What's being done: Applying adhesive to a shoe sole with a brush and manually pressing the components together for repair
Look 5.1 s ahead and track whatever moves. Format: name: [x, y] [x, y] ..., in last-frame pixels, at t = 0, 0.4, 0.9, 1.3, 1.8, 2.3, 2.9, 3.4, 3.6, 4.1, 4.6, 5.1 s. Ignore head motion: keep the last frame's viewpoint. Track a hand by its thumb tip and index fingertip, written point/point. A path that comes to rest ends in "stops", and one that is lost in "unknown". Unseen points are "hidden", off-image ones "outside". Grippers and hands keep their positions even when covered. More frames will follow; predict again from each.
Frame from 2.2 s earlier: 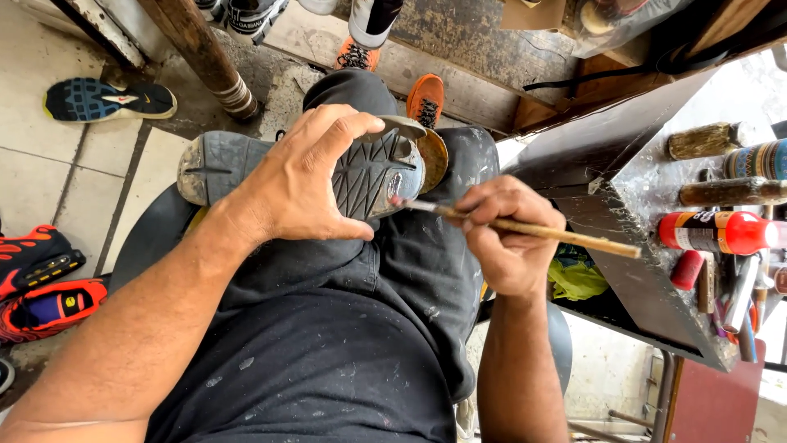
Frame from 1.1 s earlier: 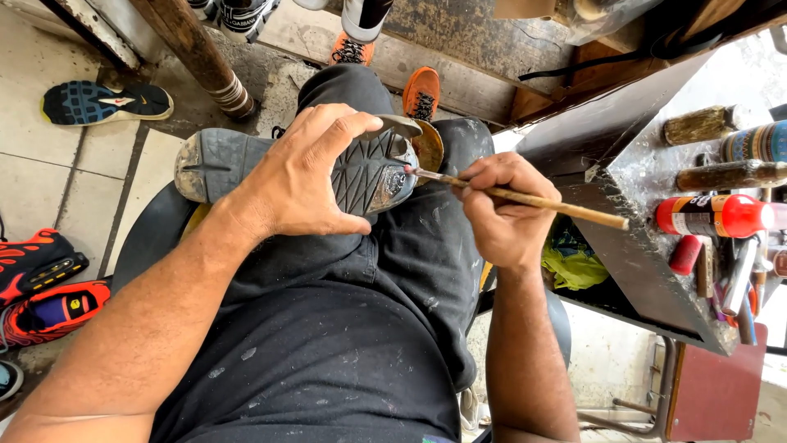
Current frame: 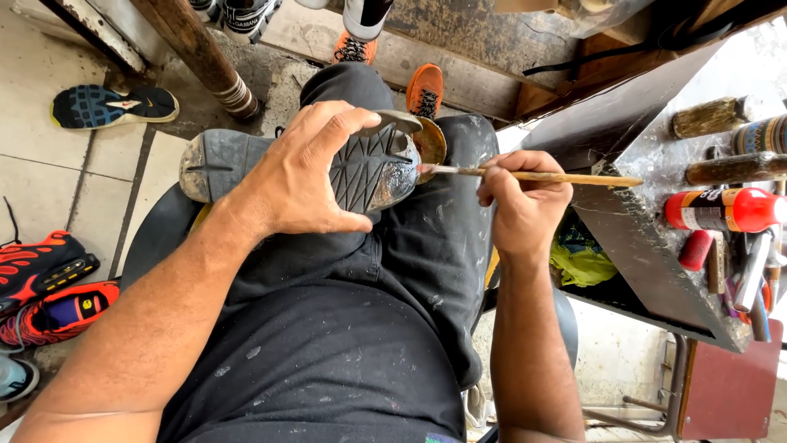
black and grey sneaker with pink trim: [303, 170] [306, 170] [307, 162] [304, 176] [300, 197] [299, 197] [299, 194] [297, 196] [299, 197] [294, 193] [295, 189] [297, 186]
wooden-handled glue brush: [529, 176] [541, 172] [449, 175] [499, 174] [508, 227] [511, 227] [513, 232] [532, 237] [524, 249] [507, 234] [535, 219] [450, 167]
left hand: [361, 230]/[375, 121] [363, 231]/[374, 121] [330, 226]/[330, 104] [334, 250]/[328, 130] [341, 263]/[329, 153] [335, 264]/[324, 152] [331, 261]/[321, 148] [330, 259]/[319, 149] [333, 259]/[325, 149] [336, 258]/[330, 146] [333, 256]/[326, 148] [330, 253]/[321, 144]
right hand: [487, 180]/[492, 176] [494, 161]/[497, 163] [428, 175]/[423, 172] [482, 171]/[493, 169] [453, 216]/[465, 226] [459, 209]/[471, 223] [459, 221]/[466, 233] [475, 222]/[486, 231] [463, 233]/[473, 245] [438, 232]/[447, 235] [475, 217]/[487, 229] [425, 167]/[425, 167]

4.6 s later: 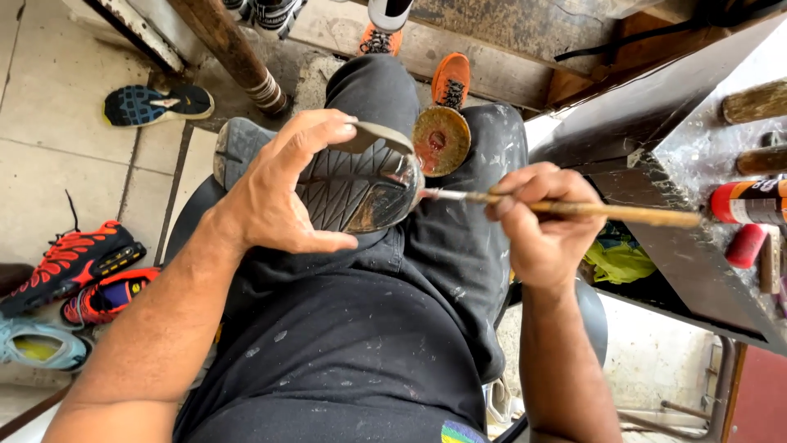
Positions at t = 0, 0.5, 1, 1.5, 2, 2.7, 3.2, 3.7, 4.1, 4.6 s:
black and grey sneaker with pink trim: [320, 177] [321, 174] [318, 172] [321, 172] [316, 173] [299, 232] [278, 242] [271, 233] [287, 232] [280, 257]
wooden-handled glue brush: [559, 207] [474, 157] [537, 157] [528, 238] [594, 223] [667, 271] [558, 155] [473, 154] [603, 198] [578, 216]
left hand: [356, 244]/[349, 136] [353, 241]/[345, 133] [351, 234]/[345, 127] [354, 232]/[348, 123] [315, 228]/[321, 76] [259, 204]/[375, 103] [187, 186]/[340, 132] [198, 172]/[330, 124] [287, 167]/[354, 140] [237, 214]/[374, 169]
right hand: [498, 205]/[509, 217] [449, 157]/[449, 157] [506, 160]/[519, 157] [486, 216]/[504, 230] [514, 200]/[536, 216] [550, 248]/[580, 267] [500, 160]/[502, 150] [450, 162]/[448, 159] [551, 197]/[574, 182] [477, 232]/[509, 225]

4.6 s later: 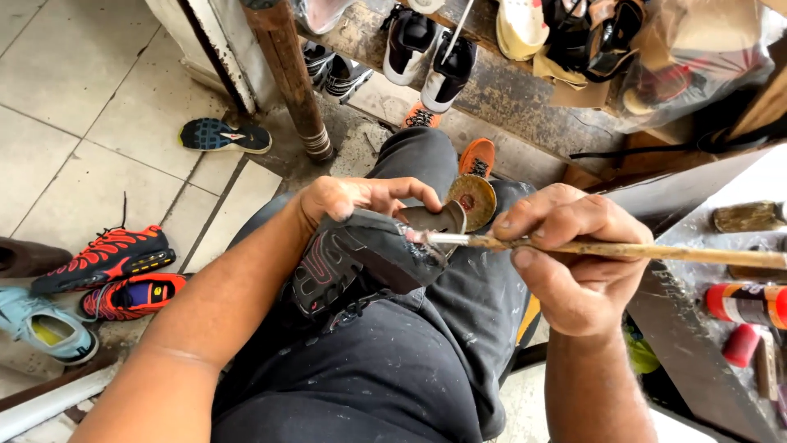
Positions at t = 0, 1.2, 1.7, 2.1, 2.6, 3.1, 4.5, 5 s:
black and grey sneaker with pink trim: [357, 258] [372, 275] [360, 259] stops
wooden-handled glue brush: [596, 249] [560, 312] [503, 213] [548, 210] [491, 218] [508, 207] stops
left hand: [343, 217]/[435, 207] [394, 283]/[420, 200] [399, 213]/[391, 189] [381, 206]/[396, 194] stops
right hand: [523, 253]/[547, 250] [506, 269]/[513, 285] [484, 208]/[487, 205] [518, 204]/[527, 203] [459, 208]/[459, 215] [462, 205]/[467, 212] [471, 215]/[484, 216] [472, 206]/[486, 207]

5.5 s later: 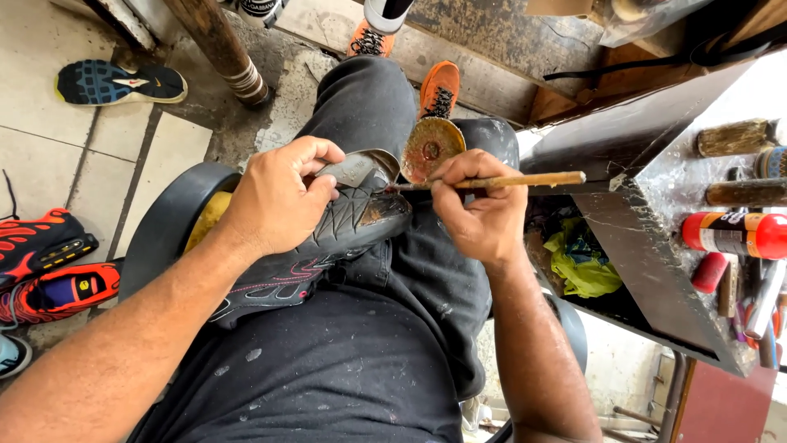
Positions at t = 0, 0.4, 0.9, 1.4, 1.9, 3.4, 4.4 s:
wooden-handled glue brush: [486, 183] [466, 179] [478, 184] [494, 168] [475, 171] [463, 193] [449, 190]
left hand: [328, 182]/[342, 161] [330, 181]/[341, 159] [326, 179]/[338, 161] [335, 181]/[343, 165] [338, 166]/[349, 154] [339, 157]/[354, 156] [336, 155]/[352, 156]
right hand: [434, 175]/[445, 183] [416, 167]/[425, 178] [428, 164]/[436, 175] [465, 164]/[467, 161] [451, 170]/[455, 166] [419, 183]/[439, 188] [409, 180]/[426, 183]

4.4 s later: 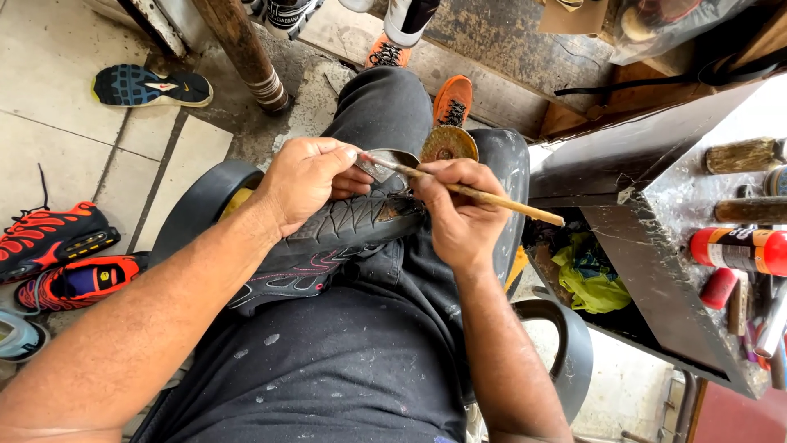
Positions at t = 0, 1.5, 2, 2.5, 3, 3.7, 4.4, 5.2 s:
wooden-handled glue brush: [461, 188] [498, 206] [480, 207] [476, 175] [492, 202] [462, 185] [458, 219] [490, 216]
left hand: [355, 154]/[370, 156] [356, 150]/[366, 167] [356, 150]/[367, 166] [353, 151]/[362, 165] [361, 148]/[369, 164] [349, 126]/[373, 163] [363, 158]/[376, 158] [358, 156]/[372, 156]
right hand: [424, 178]/[439, 181] [445, 195]/[455, 207] [437, 198]/[447, 207] [450, 176]/[451, 169] [445, 196]/[466, 199] [421, 176]/[438, 176] [427, 194]/[433, 208] [446, 198]/[456, 211]

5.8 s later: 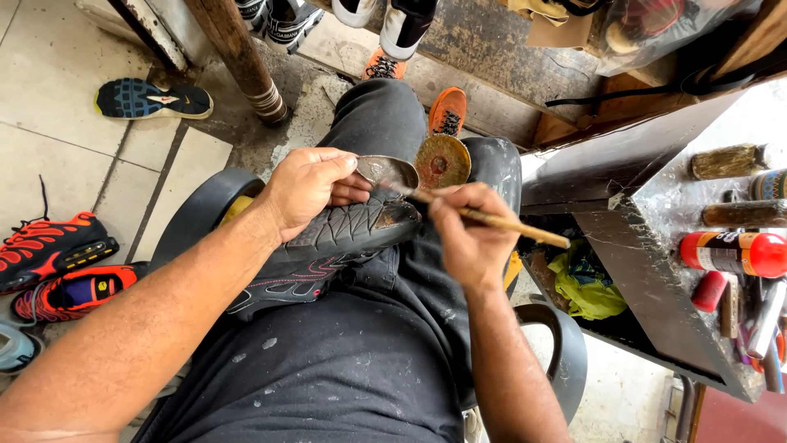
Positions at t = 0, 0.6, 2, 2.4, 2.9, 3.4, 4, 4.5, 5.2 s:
black and grey sneaker with pink trim: [322, 247] [321, 248] [327, 254] [384, 250] [377, 292] [363, 275] [361, 281] [355, 232] [366, 211]
wooden-handled glue brush: [475, 214] [441, 220] [427, 223] [601, 234] [545, 264] [512, 269] [462, 288] [505, 218] [526, 192]
left hand: [355, 162]/[367, 165] [356, 162]/[372, 165] [372, 265]/[394, 215] [417, 230]/[422, 148] [452, 264]/[456, 204] [411, 238]/[408, 183] [432, 237]/[422, 188] [339, 121]/[338, 69] [387, 138]/[358, 72]
right hand: [435, 201]/[444, 210] [410, 201]/[415, 212] [399, 241]/[407, 207] [465, 243]/[509, 166] [440, 247]/[469, 194] [415, 233]/[446, 184] [436, 230]/[419, 207] [440, 209]/[463, 156] [522, 160]/[480, 171]

